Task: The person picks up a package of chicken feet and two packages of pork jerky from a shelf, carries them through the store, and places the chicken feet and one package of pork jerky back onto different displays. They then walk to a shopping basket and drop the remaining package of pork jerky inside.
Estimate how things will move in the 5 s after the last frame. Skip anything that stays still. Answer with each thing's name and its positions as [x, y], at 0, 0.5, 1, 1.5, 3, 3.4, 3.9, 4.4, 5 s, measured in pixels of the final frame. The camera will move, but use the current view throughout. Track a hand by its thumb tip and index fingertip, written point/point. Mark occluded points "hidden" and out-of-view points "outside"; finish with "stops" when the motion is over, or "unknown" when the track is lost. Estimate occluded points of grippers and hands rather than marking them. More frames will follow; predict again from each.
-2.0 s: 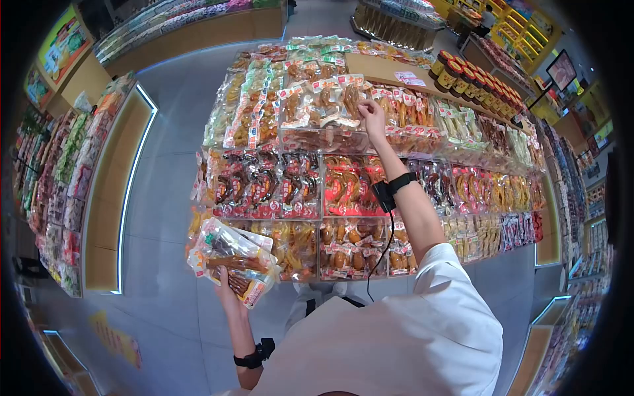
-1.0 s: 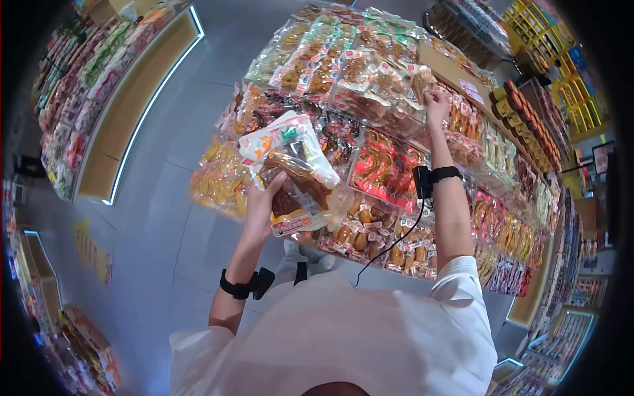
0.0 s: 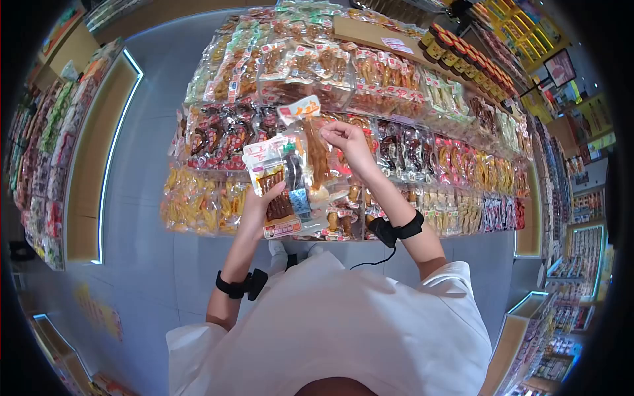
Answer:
clear package of brown chicken feet: [313, 148] [394, 166] [460, 240] [487, 283] [506, 171] [509, 172] [525, 173] [530, 175] [531, 164]
green-labeled meat stick package: [296, 186] [305, 182] [409, 222] [482, 251] [505, 202] [502, 192] [501, 193] [522, 201] [526, 197]
small yellow pack of brown snack strips: [276, 198] [286, 196] [392, 231] [474, 250] [506, 214] [501, 201] [500, 203] [522, 209] [527, 205]
white and red pork jerky package: [274, 168] [293, 172] [407, 212] [482, 241] [505, 199] [501, 188] [500, 188] [522, 197] [526, 194]
white and red pork jerky package: hidden [332, 189] [423, 234] [487, 258] [507, 201] [506, 193] [504, 195] [524, 202] [527, 198]
left hand: [282, 184]/[279, 173] [291, 184]/[289, 175] [404, 222]/[399, 211] [482, 247]/[477, 240] [508, 204]/[502, 201] [504, 194]/[498, 191] [504, 194]/[496, 190] [525, 202]/[519, 199] [529, 199]/[524, 195]
right hand: [323, 133]/[320, 132] [416, 159]/[412, 157] [483, 246]/[481, 243] [505, 287]/[503, 285] [521, 168]/[520, 169] [524, 170]/[522, 170] [537, 173]/[536, 173] [540, 176]/[539, 176] [541, 164]/[540, 164]

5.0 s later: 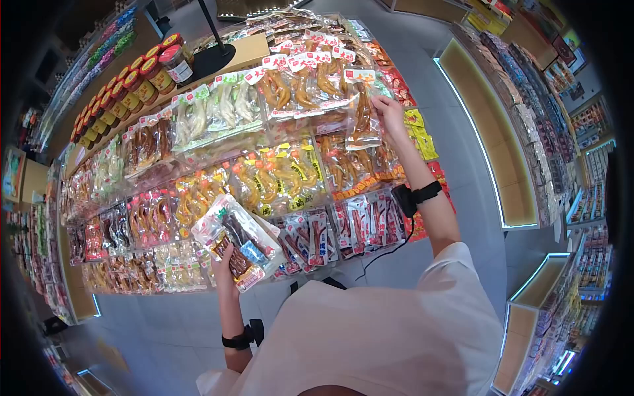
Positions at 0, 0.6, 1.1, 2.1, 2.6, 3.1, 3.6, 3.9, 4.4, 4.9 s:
clear package of brown chicken feet: [362, 110] [222, 126] [166, 148] [166, 138] [161, 131] [169, 132] stops
green-labeled meat stick package: [243, 238] [195, 253] [143, 272] [143, 267] [139, 260] [144, 261] [151, 266] [180, 273] [196, 276] [204, 307]
small yellow pack of brown snack strips: [235, 258] [191, 273] [142, 288] [141, 284] [138, 276] [139, 273] [146, 277] [172, 285] [177, 290] [182, 305]
white and red pork jerky package: [233, 233] [186, 252] [137, 270] [137, 266] [134, 260] [138, 255] [147, 261] [172, 271] [179, 277] [187, 289]
white and red pork jerky package: [269, 230] [214, 245] [154, 262] [153, 260] [149, 253] [141, 235] [180, 243] [180, 256] [165, 240] [178, 260]
left hand: [230, 245]/[225, 238] [185, 262]/[184, 255] [136, 277]/[137, 272] [135, 274]/[136, 268] [133, 269]/[135, 264] [135, 265]/[138, 257] [141, 270]/[145, 264] [167, 277]/[171, 268] [172, 282]/[175, 273] [177, 295]/[186, 286]
right hand: [373, 98]/[370, 100] [214, 114]/[211, 115] [153, 146]/[151, 148] [154, 137]/[154, 139] [145, 130]/[148, 120] [146, 242]/[146, 237] [186, 238]/[189, 223] [181, 261]/[179, 239] [196, 267]/[203, 267] [225, 324]/[212, 322]

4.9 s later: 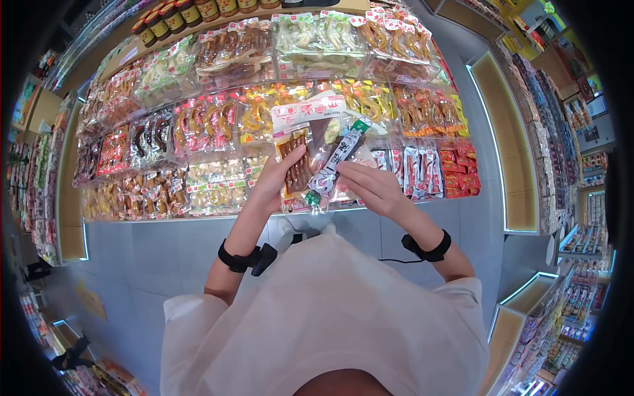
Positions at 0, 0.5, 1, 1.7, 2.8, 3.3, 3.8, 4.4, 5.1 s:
green-labeled meat stick package: [338, 160] [400, 253] [362, 384] outside [524, 336] [548, 310] [555, 308] [558, 306] [547, 310]
small yellow pack of brown snack strips: [295, 165] [362, 207] [378, 356] [389, 395] [525, 314] [548, 282] [558, 281] [566, 276] [568, 289]
white and red pork jerky package: [316, 142] [379, 212] [377, 364] outside [525, 318] [548, 285] [557, 284] [565, 279] [566, 292]
white and red pork jerky package: [327, 103] [369, 253] [382, 349] outside [532, 316] [545, 292] [554, 290] [563, 284] [564, 297]
left hand: [303, 146]/[309, 143] [364, 226]/[366, 216] [370, 362]/[376, 356] outside [529, 316]/[526, 313] [550, 282]/[548, 280] [560, 282]/[558, 280] [568, 277]/[566, 275] [568, 290]/[567, 290]
right hand: [354, 187]/[347, 177] [405, 252]/[415, 243] [364, 372]/[377, 373] outside [516, 339]/[515, 338] [542, 315]/[542, 314] [551, 311]/[550, 311] [554, 307]/[553, 308] [545, 310]/[545, 311]

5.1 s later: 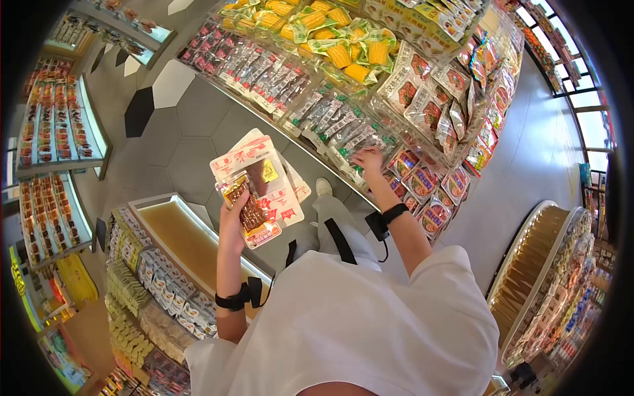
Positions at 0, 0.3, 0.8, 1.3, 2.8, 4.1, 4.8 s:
green-labeled meat stick package: [365, 153] [367, 146] [344, 139] hidden hidden hidden hidden
small yellow pack of brown snack strips: [249, 209] [241, 170] [238, 169] [196, 176] [183, 250] [148, 319] [88, 242]
white and red pork jerky package: [260, 184] [257, 147] [260, 145] [280, 127] [189, 230] [137, 311] [83, 235]
white and red pork jerky package: [289, 180] [287, 141] [268, 105] [284, 106] [165, 218] hidden hidden
left hand: [245, 193]/[246, 189] [240, 153]/[243, 151] [240, 153]/[248, 150] [176, 160]/[198, 150] [158, 244]/[171, 228] [146, 329]/[142, 318] [84, 254]/[86, 245]
right hand: [361, 150]/[364, 148] [368, 144]/[373, 147] [277, 138]/[276, 125] [307, 120]/[305, 116] [172, 204]/[176, 200] [141, 306]/[147, 303] [76, 217]/[79, 219]

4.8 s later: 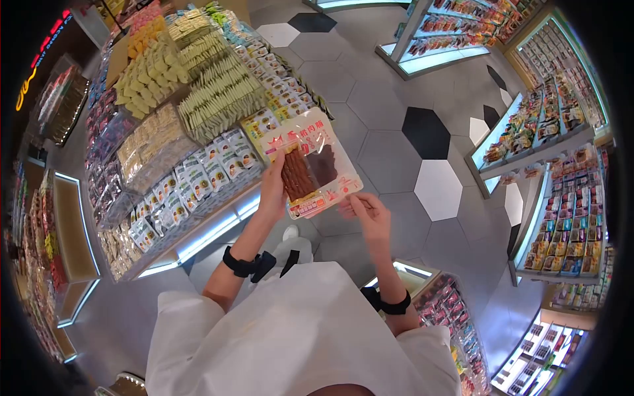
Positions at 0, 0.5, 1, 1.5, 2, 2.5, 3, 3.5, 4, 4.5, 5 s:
small yellow pack of brown snack strips: [298, 177] [382, 93] [425, 45] [424, 16] outside outside outside outside outside outside outside
white and red pork jerky package: [315, 163] [388, 85] [400, 41] [392, 19] outside outside outside outside outside outside outside
left hand: [279, 151]/[295, 152] [371, 74]/[379, 84] [394, 35]/[395, 39] [387, 16]/[385, 16] outside outside outside outside outside outside outside
right hand: [355, 197]/[349, 197] [397, 95]/[398, 96] [430, 46]/[430, 51] [428, 17]/[427, 20] outside outside outside outside outside outside outside

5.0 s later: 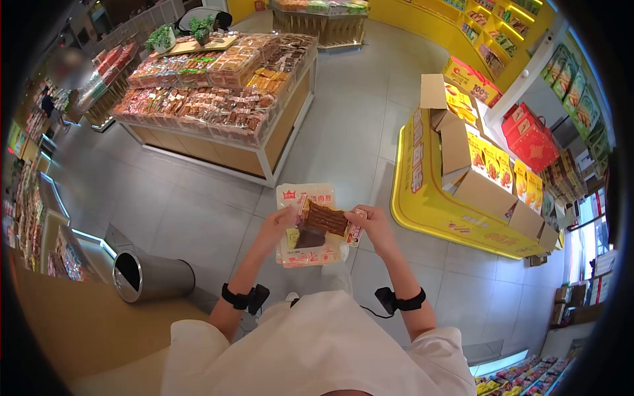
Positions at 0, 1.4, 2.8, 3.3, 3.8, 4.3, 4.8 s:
small yellow pack of brown snack strips: [328, 220] [331, 43] [312, 47] [307, 59] [334, 45] [382, 48] [419, 69]
white and red pork jerky package: [308, 228] [324, 52] [319, 57] [304, 74] [313, 63] [349, 47] [383, 48]
left hand: [297, 212]/[301, 217] [323, 49]/[322, 52] [312, 55]/[314, 59] [298, 73]/[302, 77] [306, 60]/[309, 65] [343, 41]/[344, 44] [380, 42]/[380, 44]
right hand: [349, 214]/[348, 220] [343, 39]/[341, 41] [314, 45]/[312, 48] [306, 54]/[307, 59] [334, 42]/[333, 46] [386, 46]/[382, 51] [423, 68]/[419, 72]

